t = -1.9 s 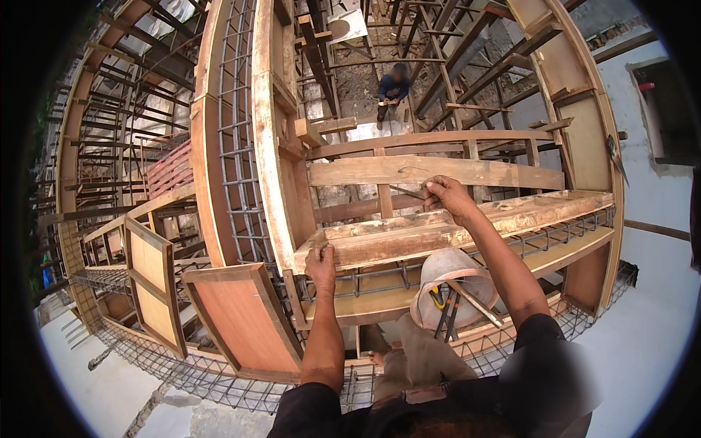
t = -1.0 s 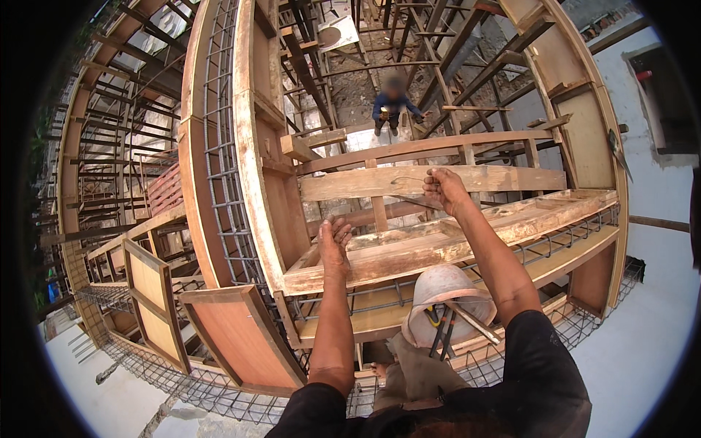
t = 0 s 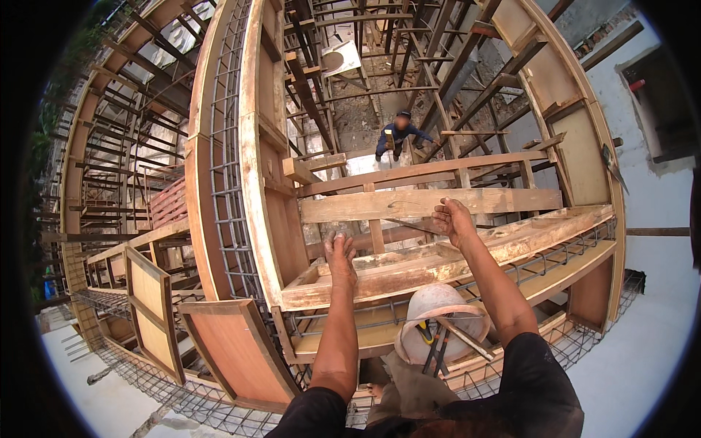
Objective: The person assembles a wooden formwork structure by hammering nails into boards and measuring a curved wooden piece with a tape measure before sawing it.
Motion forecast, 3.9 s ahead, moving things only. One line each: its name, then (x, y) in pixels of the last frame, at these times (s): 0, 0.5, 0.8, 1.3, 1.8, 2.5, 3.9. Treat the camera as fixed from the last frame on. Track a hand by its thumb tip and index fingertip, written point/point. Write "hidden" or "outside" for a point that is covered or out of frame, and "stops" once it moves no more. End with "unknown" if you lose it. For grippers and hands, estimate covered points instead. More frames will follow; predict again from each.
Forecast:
weathered wooden batten: hidden (356, 44) (263, 102) (267, 338) (295, 421) (354, 380) (336, 371)
left hand: (335, 234)/(332, 231) (331, 117)/(307, 109) (298, 134)/(301, 122) (197, 382)/(199, 357) (269, 434)/(268, 417) (343, 386)/(351, 373) (371, 347)/(376, 338)
right hand: (446, 198)/(441, 201) (402, 94)/(422, 75) (315, 172)/(317, 134) (396, 338)/(412, 289) (354, 355)/(350, 333) (355, 284)/(348, 272) (477, 238)/(485, 232)

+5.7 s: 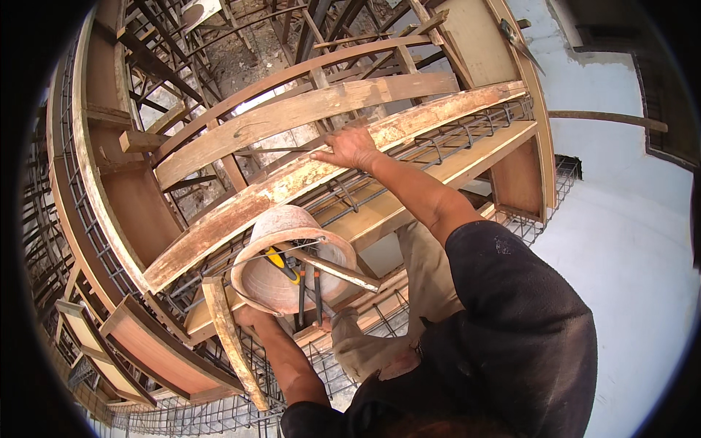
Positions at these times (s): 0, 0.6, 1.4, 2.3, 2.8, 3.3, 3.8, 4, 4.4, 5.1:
weathered wooden batten: (231, 343) (231, 343) (231, 343) (231, 343) (231, 343) (231, 343) (244, 355) (247, 349) stops
hand saw with black handle: (519, 44) (519, 44) (517, 44) (418, 43) (105, 293) (116, 255) (122, 252) stops
left hand: (263, 296)/(260, 301) (367, 115)/(357, 113) (436, 123)/(420, 118) (451, 221)/(449, 210) (363, 388)/(360, 386) (392, 371)/(387, 370) (330, 378)/(325, 386) (324, 370)/(322, 378) (321, 362)/(321, 376) (316, 371)/(326, 371)
right hand: (314, 156)/(334, 146) (367, 97)/(363, 93) (494, 37)/(511, 32) (453, 103)/(453, 83) (155, 267)/(142, 278) (157, 243)/(146, 253) (232, 332)/(216, 316) (233, 325)/(219, 309) (234, 320)/(219, 306) (233, 327)/(219, 310)

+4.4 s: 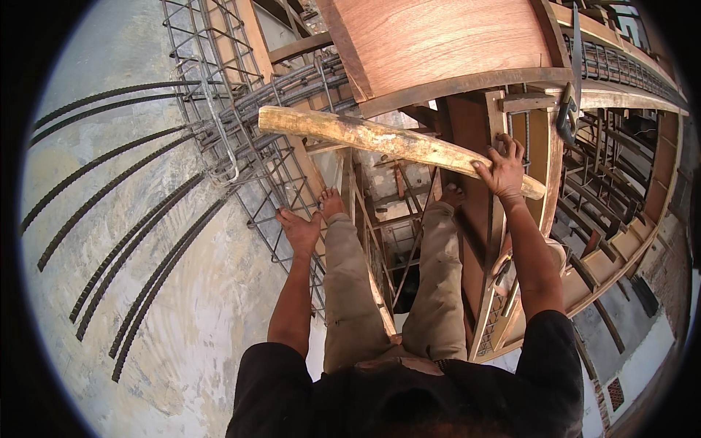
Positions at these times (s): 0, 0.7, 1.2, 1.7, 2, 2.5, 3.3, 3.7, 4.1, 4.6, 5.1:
weathered wooden batten: (403, 143) (406, 143) (424, 147) (451, 167) (442, 169) stops
black tape measure with yellow blade: hidden hidden hidden hidden hidden hidden (526, 241) (527, 224) (486, 233) (414, 245) (402, 233)
left hand: (316, 212)/(283, 206) (284, 194)/(275, 205) (277, 190)/(266, 198) (278, 175)/(272, 183) (284, 181)/(269, 188) (326, 197)/(313, 176) (403, 234)/(404, 211) (404, 251)/(408, 228) (408, 268)/(411, 251) (409, 241)/(410, 228) (395, 221)/(392, 213)
right hand: (473, 162)/(488, 149) (470, 159)/(488, 150) (466, 159)/(484, 154) (478, 185)/(492, 176) (527, 266)/(529, 261) (520, 245)/(521, 239) (536, 252)/(537, 242) (519, 225)/(532, 217) unknown

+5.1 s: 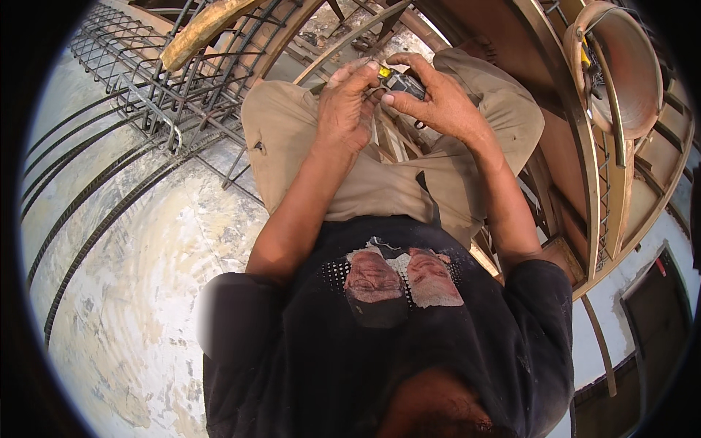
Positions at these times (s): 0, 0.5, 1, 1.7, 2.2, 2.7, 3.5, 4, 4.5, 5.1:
black tape measure with yellow blade: (403, 85) (490, 95) (580, 214) (420, 135) (409, 126) (385, 132) (393, 108) (400, 34) (392, 23) (377, 19)
left hand: (370, 64)/(368, 62) (337, 42)/(343, 41) (305, 60)/(306, 54) (290, 59)/(297, 55) (293, 58)/(297, 54) (267, 70)/(271, 65) (267, 81)/(272, 73) (252, 83)/(255, 74) stops
right hand: (390, 95)/(396, 65) (483, 99)/(484, 79) (601, 195)/(585, 185) (419, 92)/(410, 103) (404, 77)/(396, 89) (385, 76)/(380, 87) (389, 63)/(400, 76) (398, 11)/(408, 20) (399, 5)/(407, 16) outside/(410, 7)

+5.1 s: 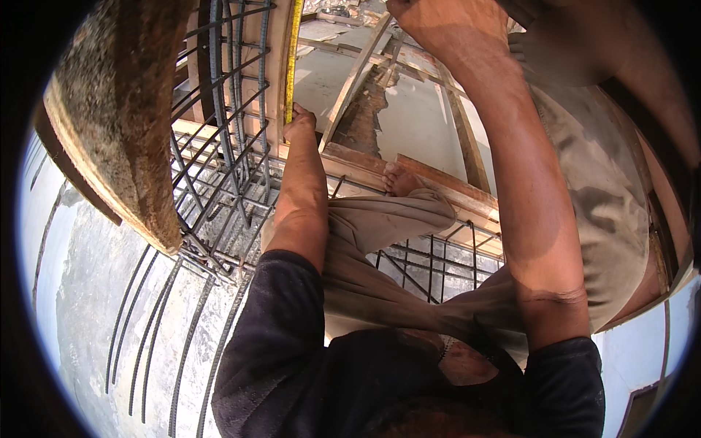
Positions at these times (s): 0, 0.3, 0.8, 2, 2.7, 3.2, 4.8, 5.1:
black tape measure with yellow blade: (391, 3) (379, 4) (360, 8) hidden hidden hidden (360, 12) (381, 1)
left hand: (284, 120)/(284, 108) (284, 120)/(285, 109) (284, 122)/(284, 110) (299, 116)/(291, 112) (298, 115)/(288, 105) (297, 115)/(288, 106) (294, 112)/(286, 107) (281, 121)/(282, 110)
right hand: outside outside (361, 11)/outside (364, 18)/(402, 13) (361, 14)/(397, 8) (364, 15)/(397, 12) (357, 17)/(391, 15) (369, 10)/(403, 4)

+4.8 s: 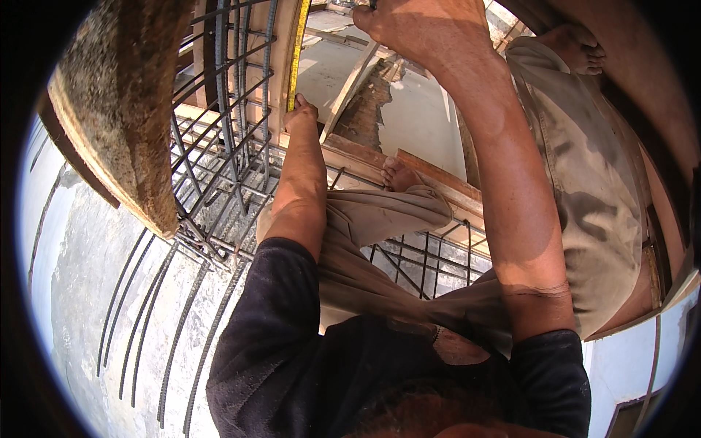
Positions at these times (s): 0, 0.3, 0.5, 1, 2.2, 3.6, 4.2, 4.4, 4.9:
black tape measure with yellow blade: (371, 4) outside (445, 2) (618, 300) (447, 286) (153, 204) (162, 196) stops
left hand: (299, 101)/(290, 95) (284, 109)/(287, 98) (299, 103)/(301, 90) (306, 111)/(313, 101) (412, 319)/(396, 220) (149, 201)/(159, 191) (160, 192)/(164, 184) (160, 200)/(166, 194) (163, 202)/(169, 196)
right hand: (368, 10)/(403, 9) (381, 3)/outside (427, 19)/(455, 20) (600, 369)/(643, 333) (438, 282)/(447, 277) (234, 366)/(239, 267) unknown

